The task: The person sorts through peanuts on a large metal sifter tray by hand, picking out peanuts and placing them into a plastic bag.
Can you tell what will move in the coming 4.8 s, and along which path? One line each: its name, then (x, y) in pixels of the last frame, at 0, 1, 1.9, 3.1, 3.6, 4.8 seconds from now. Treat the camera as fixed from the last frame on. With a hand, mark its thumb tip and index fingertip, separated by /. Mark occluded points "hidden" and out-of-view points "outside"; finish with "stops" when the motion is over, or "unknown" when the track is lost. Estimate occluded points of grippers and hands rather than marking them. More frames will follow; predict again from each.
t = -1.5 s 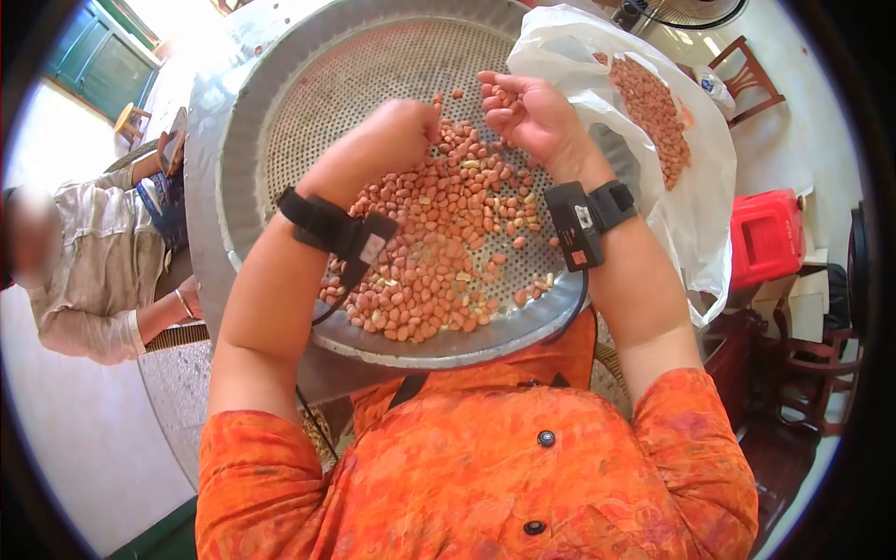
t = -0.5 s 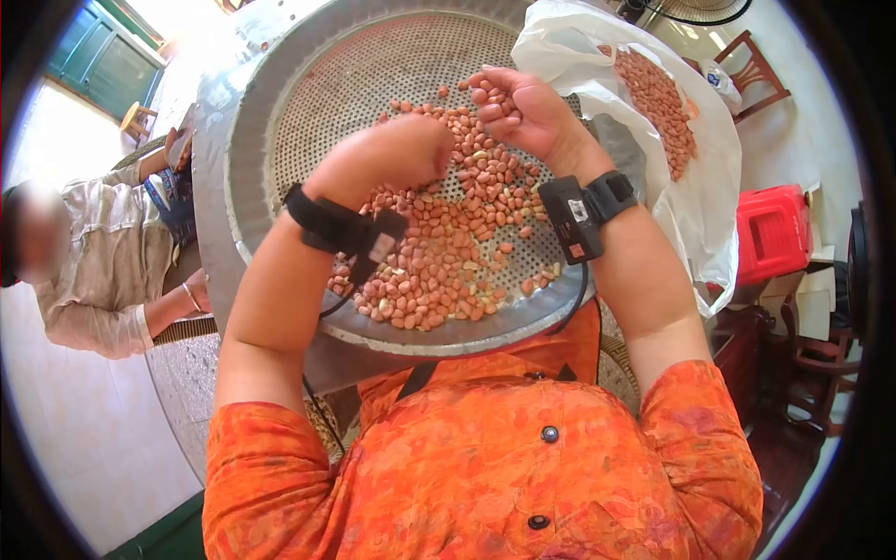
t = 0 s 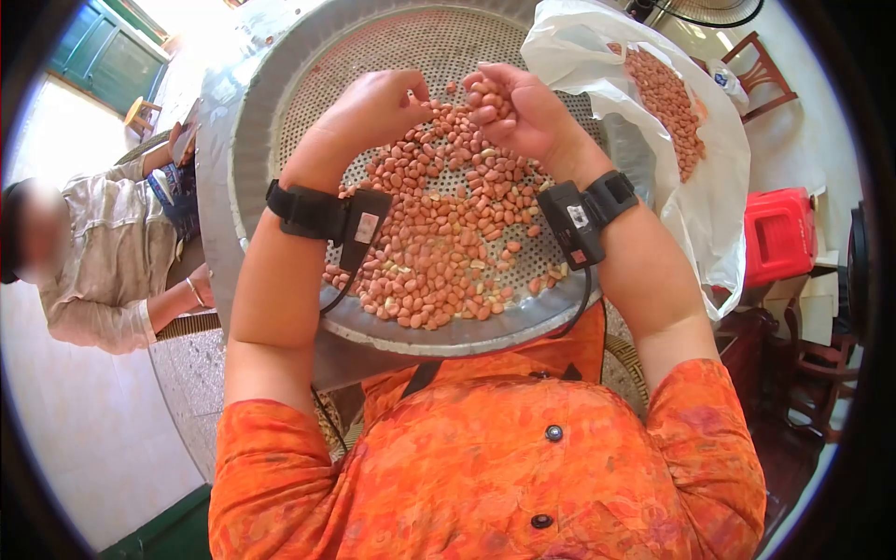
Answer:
handful of peanuts: (490, 99) (483, 111) (520, 74) (637, 55) hidden hidden
left hand: (430, 112)/(418, 97) (470, 83)/(478, 73) (478, 134)/(473, 132) (387, 98)/(388, 96) (392, 100)/(390, 101) (401, 100)/(411, 87)
right hand: (482, 63)/(471, 84) (482, 69)/(458, 88) (542, 51)/(507, 45) (634, 8)/(628, 11) (685, 85)/(674, 85) (469, 72)/(462, 65)

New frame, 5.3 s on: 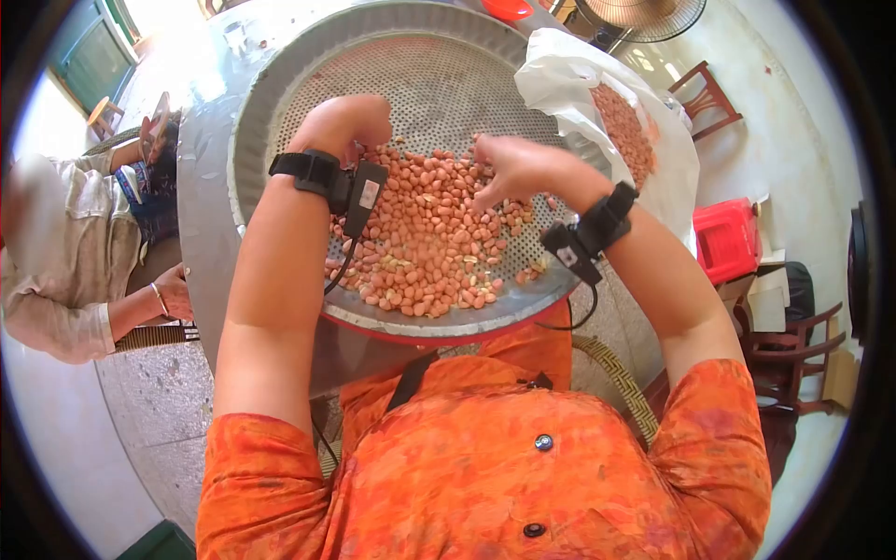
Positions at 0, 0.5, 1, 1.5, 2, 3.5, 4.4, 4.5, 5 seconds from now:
handful of peanuts: hidden (452, 137) (484, 115) (481, 125) (458, 149) hidden (462, 98) (468, 97) (496, 92)
left hand: (373, 131)/(375, 140) (431, 121)/(442, 118) (447, 86)/(471, 71) (433, 98)/(427, 95) (312, 397)/(315, 385) (321, 500)/(323, 497) (123, 397)/(122, 385) (105, 351)/(107, 334) (365, 166)/(328, 171)
right hand: (484, 200)/(487, 160) (433, 127)/(429, 123) (482, 87)/(472, 93) (475, 93)/(459, 97) (441, 112)/(426, 121) (445, 110)/(438, 121) (450, 64)/(431, 72) (459, 62)/(442, 69) (488, 59)/(471, 63)

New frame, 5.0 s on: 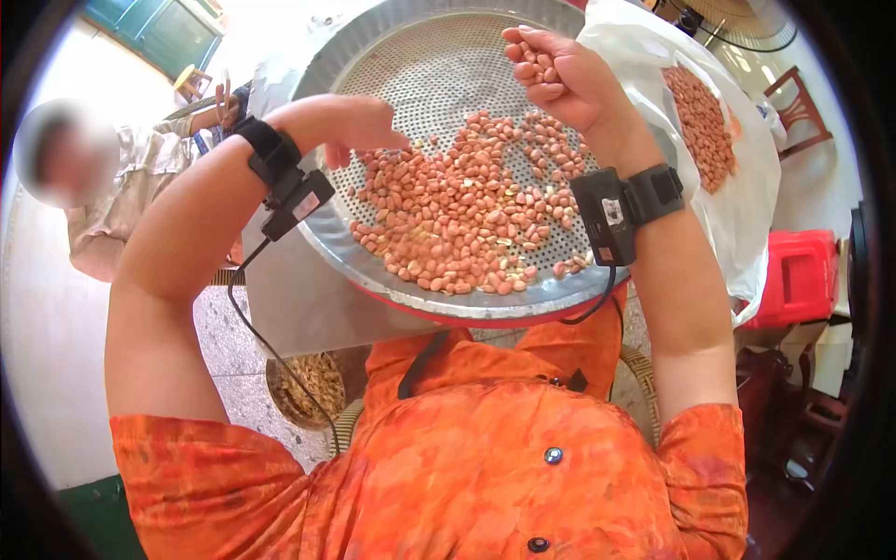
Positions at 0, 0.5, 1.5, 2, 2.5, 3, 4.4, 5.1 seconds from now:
handful of peanuts: (538, 64) (560, 95) (572, 90) (534, 115) (551, 107) hidden hidden hidden
left hand: (405, 140)/(373, 144) (515, 215)/(527, 194) (494, 175)/(499, 156) (511, 81)/(517, 80) (466, 93)/(468, 88) (473, 99)/(468, 94) (478, 104)/(474, 96) (493, 135)/(498, 125)
right hand: (525, 29)/(508, 34) (555, 62)/(541, 67) (580, 58)/(546, 53) (539, 69)/(507, 89) (546, 62)/(534, 77) (536, 75)/(551, 77) (653, 105)/(655, 101) (508, 140)/(512, 139)

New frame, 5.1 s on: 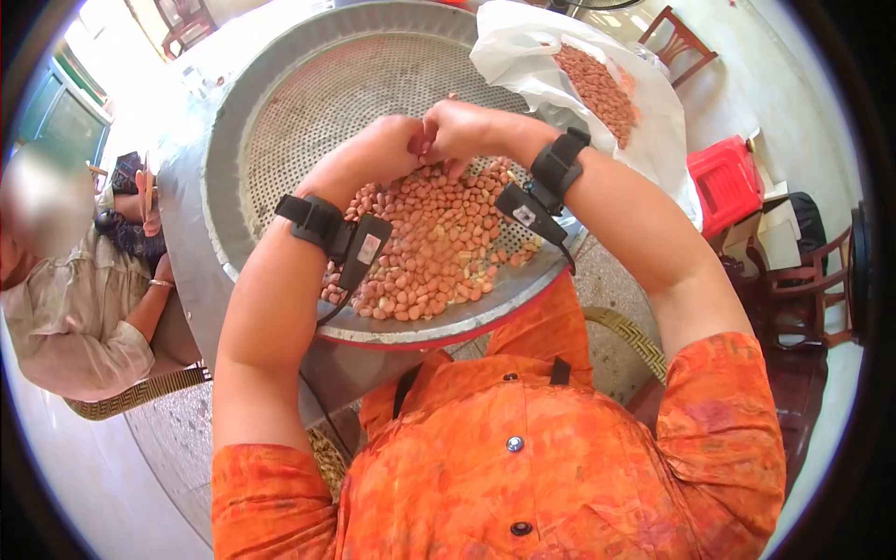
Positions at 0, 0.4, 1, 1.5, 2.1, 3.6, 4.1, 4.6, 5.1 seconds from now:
handful of peanuts: hidden (442, 108) (474, 83) (459, 99) (481, 78) (445, 105) (432, 132) (437, 98) (427, 112)
left hand: (415, 154)/(416, 144) (394, 98)/(399, 88) (437, 156)/(438, 139) (407, 152)/(414, 149) (445, 211)/(454, 184) (439, 300)/(434, 273) (401, 131)/(396, 134) (373, 82)/(372, 79) (369, 101)/(367, 99)
right hand: (430, 155)/(432, 154) (436, 78)/(421, 91) (469, 51)/(459, 61) (446, 61)/(438, 77) (467, 49)/(455, 58) (428, 73)/(421, 82) (428, 78)/(404, 116) (461, 65)/(416, 76) (461, 66)/(408, 85)

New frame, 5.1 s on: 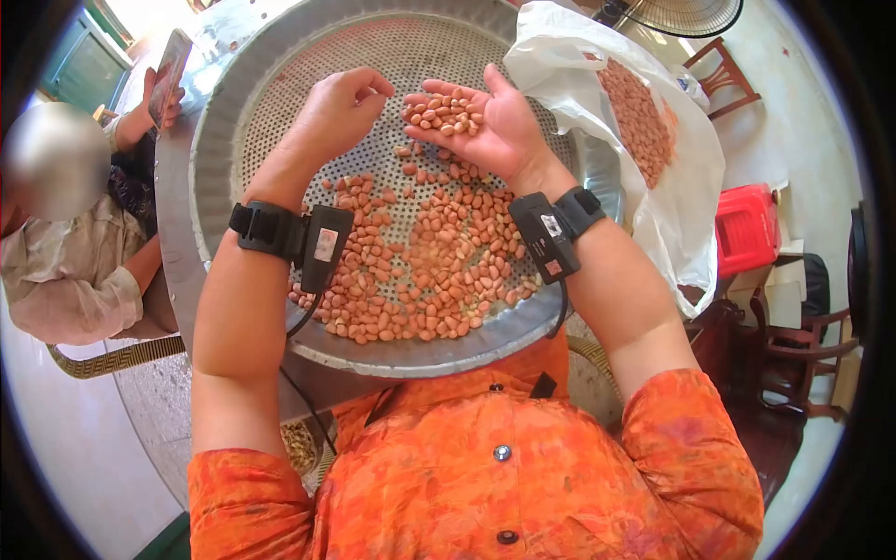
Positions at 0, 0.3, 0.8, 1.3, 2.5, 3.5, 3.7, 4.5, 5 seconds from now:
handful of peanuts: (445, 115) (451, 123) (448, 127) (472, 97) hidden hidden hidden hidden hidden
left hand: (380, 94)/(380, 90) (465, 130)/(459, 119) (441, 103)/(434, 100) (378, 96)/(380, 93) (380, 126)/(380, 126) (180, 286)/(191, 273) (187, 446)/(191, 441) (336, 303)/(324, 270) (380, 322)/(375, 297)
right hand: (492, 67)/(428, 81) (480, 66)/(418, 84) (470, 73)/(419, 90) (479, 58)/(449, 67) (654, 102)/(654, 96) (544, 182)/(529, 165) (569, 164)/(543, 146) (577, 173)/(556, 160) (617, 199)/(599, 186)

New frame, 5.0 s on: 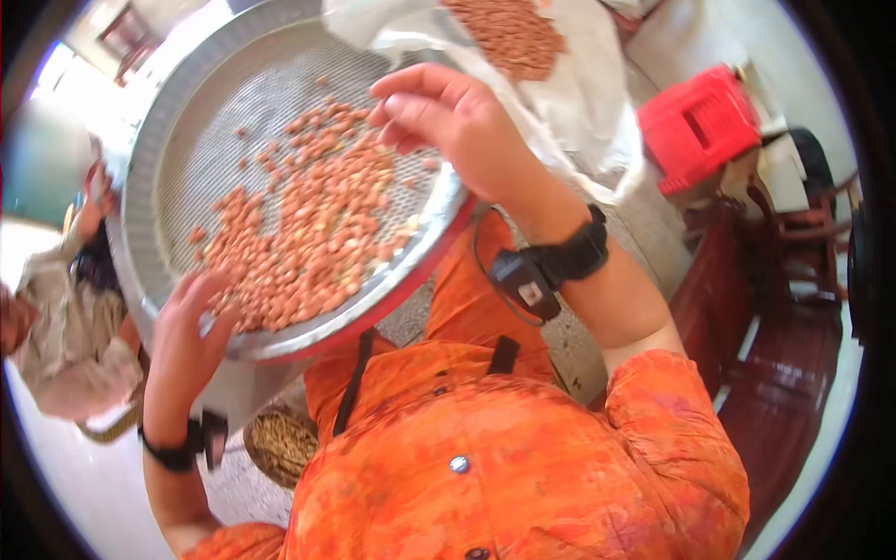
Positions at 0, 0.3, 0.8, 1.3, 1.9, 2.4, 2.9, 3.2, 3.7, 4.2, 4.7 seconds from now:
white plastic bag of peanuts: (515, 59) (515, 59) (515, 59) (515, 59) (497, 40) (480, 13) (488, 8) (492, 14) outside outside outside
left hand: (237, 314)/(225, 293) (289, 463)/(283, 454) (352, 432)/(342, 421) (357, 430)/(346, 414) (381, 379)/(376, 338) (326, 181)/(331, 156) outside (410, 9)/outside outside outside outside
right hand: (398, 101)/(380, 98) (568, 255)/(562, 240) (569, 317)/(567, 295) (615, 258)/(614, 242) (537, 76)/(534, 23) (534, 3)/(505, 11) (540, 48)/(520, 35) (547, 71)/(526, 12) outside (614, 19)/outside (687, 42)/(655, 2)

